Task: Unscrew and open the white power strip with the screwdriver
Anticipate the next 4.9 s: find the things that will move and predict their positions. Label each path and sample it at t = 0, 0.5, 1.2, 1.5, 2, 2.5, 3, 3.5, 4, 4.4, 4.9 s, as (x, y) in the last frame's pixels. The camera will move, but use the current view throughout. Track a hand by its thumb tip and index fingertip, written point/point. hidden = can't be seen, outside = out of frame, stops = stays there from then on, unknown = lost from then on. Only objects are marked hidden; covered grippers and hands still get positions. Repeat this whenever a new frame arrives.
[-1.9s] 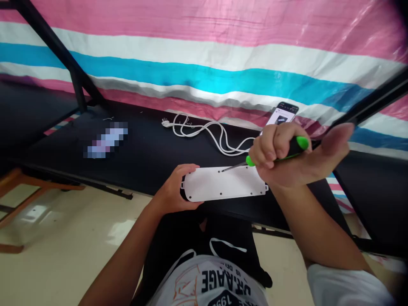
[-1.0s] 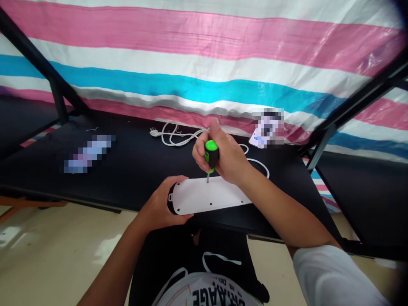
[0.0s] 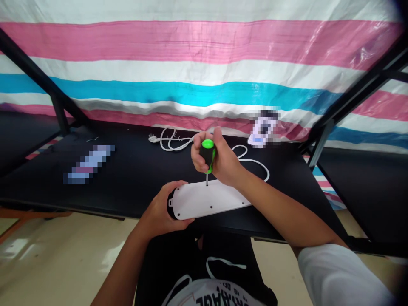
green and black screwdriver: (208, 158) (208, 157) (222, 150) (229, 147) (261, 149) (254, 150) (257, 152) (270, 152) (281, 148) (277, 149) (282, 148)
left hand: (189, 216)/(183, 184) (189, 216)/(182, 183) (189, 215)/(182, 183) (189, 215)/(182, 183) (189, 215)/(182, 183) (188, 215)/(181, 182) (190, 211)/(202, 184) (203, 210)/(210, 183) stops
right hand: (213, 123)/(198, 149) (213, 128)/(202, 148) (233, 106)/(214, 137) (238, 101)/(220, 133) (289, 108)/(265, 135) (279, 111)/(251, 138) (275, 117)/(251, 139) (302, 115)/(267, 139) (315, 112)/(279, 138) (308, 115)/(275, 136) (320, 108)/(283, 137)

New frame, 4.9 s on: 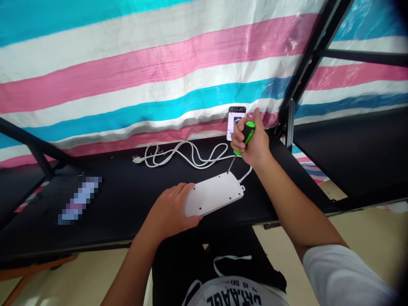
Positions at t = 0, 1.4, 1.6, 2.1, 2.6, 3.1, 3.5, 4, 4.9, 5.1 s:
green and black screwdriver: (244, 140) (254, 143) (248, 150) (261, 159) (261, 162) (259, 166) (252, 168) (254, 171) (262, 174) (268, 171)
right hand: (260, 100)/(242, 130) (266, 100)/(252, 136) (258, 109)/(240, 146) (287, 122)/(258, 153) (287, 127)/(253, 154) (288, 140)/(254, 157) (266, 144)/(246, 161) (282, 147)/(255, 157) (295, 136)/(269, 160) (304, 132)/(276, 157)

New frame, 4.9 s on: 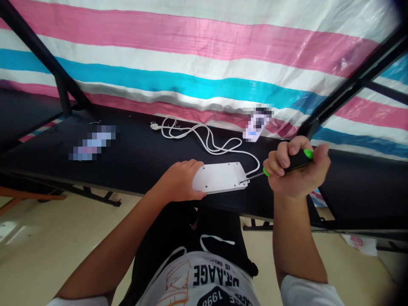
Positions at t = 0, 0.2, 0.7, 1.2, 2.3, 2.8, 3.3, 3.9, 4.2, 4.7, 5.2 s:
green and black screwdriver: (284, 166) (289, 164) (293, 179) (282, 173) (260, 175) hidden hidden (270, 184) (258, 180) stops
white power strip back cover: (211, 178) (210, 178) (211, 178) (211, 178) (211, 178) (211, 167) (186, 151) (153, 149) (159, 154) (175, 159) (172, 160)
left hand: (202, 191)/(203, 169) (201, 192)/(203, 169) (202, 192)/(203, 169) (202, 191)/(203, 169) (204, 192)/(204, 169) (201, 183)/(200, 159) (179, 169)/(175, 143) (144, 166)/(141, 145) (146, 166)/(150, 150) (162, 174)/(164, 154) (142, 179)/(139, 156)
right hand: (330, 139)/(294, 156) (340, 137)/(302, 155) (342, 157)/(307, 172) (335, 146)/(296, 165) (305, 146)/(271, 164) unknown

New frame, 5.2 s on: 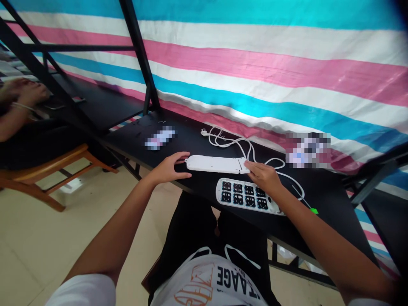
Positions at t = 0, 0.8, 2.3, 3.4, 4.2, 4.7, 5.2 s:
left hand: (193, 175)/(192, 155) (190, 150)/(188, 153) (214, 174)/(219, 153) (215, 173)/(221, 152) stops
right hand: (248, 170)/(242, 166) (236, 161)/(236, 156) (234, 178)/(234, 160) (236, 176)/(234, 156) stops

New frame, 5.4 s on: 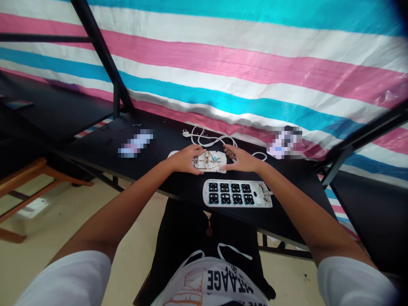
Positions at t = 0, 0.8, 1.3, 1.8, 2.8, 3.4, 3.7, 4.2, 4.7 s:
small blue switch button: (215, 159) (215, 159) (215, 159) (229, 158) (226, 145) (258, 171) (261, 184) (258, 190) (257, 191)
left hand: (201, 173)/(207, 151) (205, 171)/(209, 146) (204, 172)/(210, 149) (205, 174)/(208, 152) (200, 172)/(201, 150) (210, 197)/(210, 176) (211, 206)/(213, 180) (209, 203)/(211, 180) (210, 202)/(211, 179)
right hand: (224, 165)/(223, 146) (223, 156)/(222, 156) (225, 152)/(223, 157) (225, 155)/(223, 159) (227, 147)/(224, 144) (251, 174)/(255, 170) (256, 190)/(259, 191) (258, 193)/(255, 198) (262, 195)/(257, 201)

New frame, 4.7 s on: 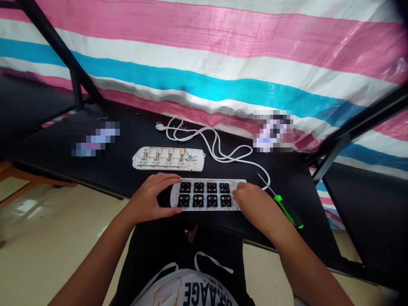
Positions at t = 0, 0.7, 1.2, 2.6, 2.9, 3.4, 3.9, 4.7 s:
right hand: (242, 197)/(236, 204) (243, 191)/(237, 195) (238, 195)/(234, 194) (236, 196)/(240, 199) (236, 196)/(241, 200) (237, 197)/(239, 199) stops

